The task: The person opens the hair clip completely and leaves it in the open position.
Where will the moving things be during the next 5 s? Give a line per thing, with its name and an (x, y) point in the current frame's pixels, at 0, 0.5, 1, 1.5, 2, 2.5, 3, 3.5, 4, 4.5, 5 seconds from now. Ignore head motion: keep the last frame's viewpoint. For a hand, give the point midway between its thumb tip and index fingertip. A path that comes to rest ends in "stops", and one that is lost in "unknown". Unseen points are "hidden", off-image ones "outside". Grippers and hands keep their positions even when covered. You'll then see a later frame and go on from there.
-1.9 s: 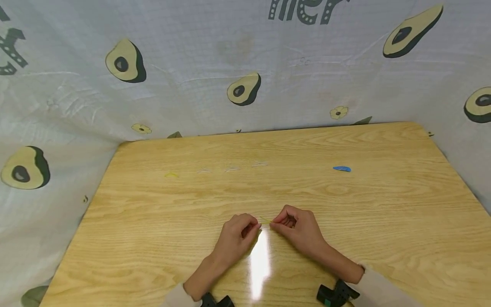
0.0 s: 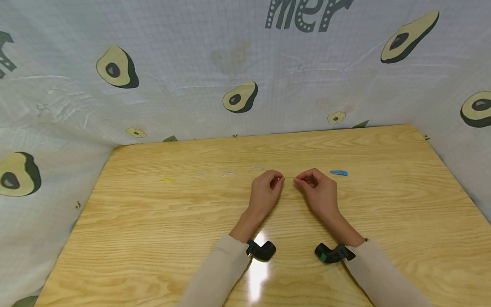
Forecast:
blue snap hair clip: (339, 172) (339, 172) (339, 172) (339, 172) (339, 172) (339, 172) (339, 172) (338, 175) (338, 175) (338, 178) (327, 183)
left hand: (280, 178) (281, 171) (278, 169) (279, 170) (278, 169) (295, 170) (322, 173) (327, 172) (327, 172) (327, 174) (316, 179)
right hand: (292, 178) (293, 169) (291, 168) (292, 169) (292, 169) (311, 168) (338, 170) (342, 174) (342, 177) (341, 178) (329, 184)

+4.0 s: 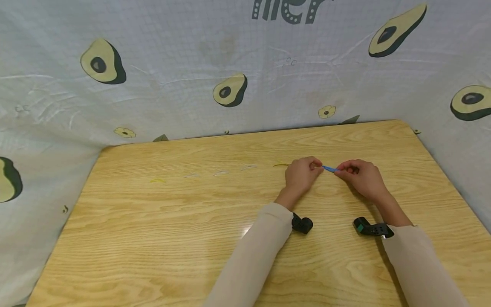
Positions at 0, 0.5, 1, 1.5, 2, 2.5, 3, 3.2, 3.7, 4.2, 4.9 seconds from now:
blue snap hair clip: (330, 169) (330, 172) (319, 177) (308, 180) (291, 186) (273, 195) (260, 207) (258, 214) (256, 221) stops
left hand: (319, 166) (319, 169) (308, 174) (296, 179) (279, 185) (260, 197) (248, 210) (246, 216) (245, 225) (244, 227) (244, 232)
right hand: (333, 171) (333, 173) (321, 179) (310, 181) (292, 186) (273, 196) (261, 208) (259, 214) (258, 221) stops

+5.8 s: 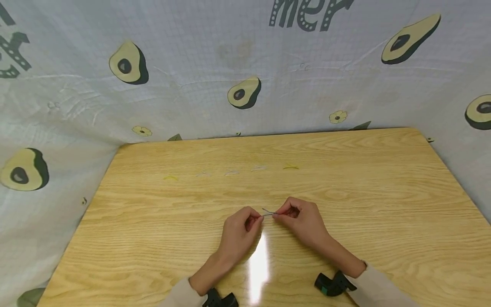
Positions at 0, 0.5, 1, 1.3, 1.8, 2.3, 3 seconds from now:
blue snap hair clip: (270, 213) (289, 197) (307, 184) (315, 178) (322, 170) stops
left hand: (258, 219) (277, 200) (295, 187) (303, 179) (310, 171) (310, 168) (307, 167)
right hand: (272, 215) (291, 200) (310, 187) (317, 180) (324, 172) stops

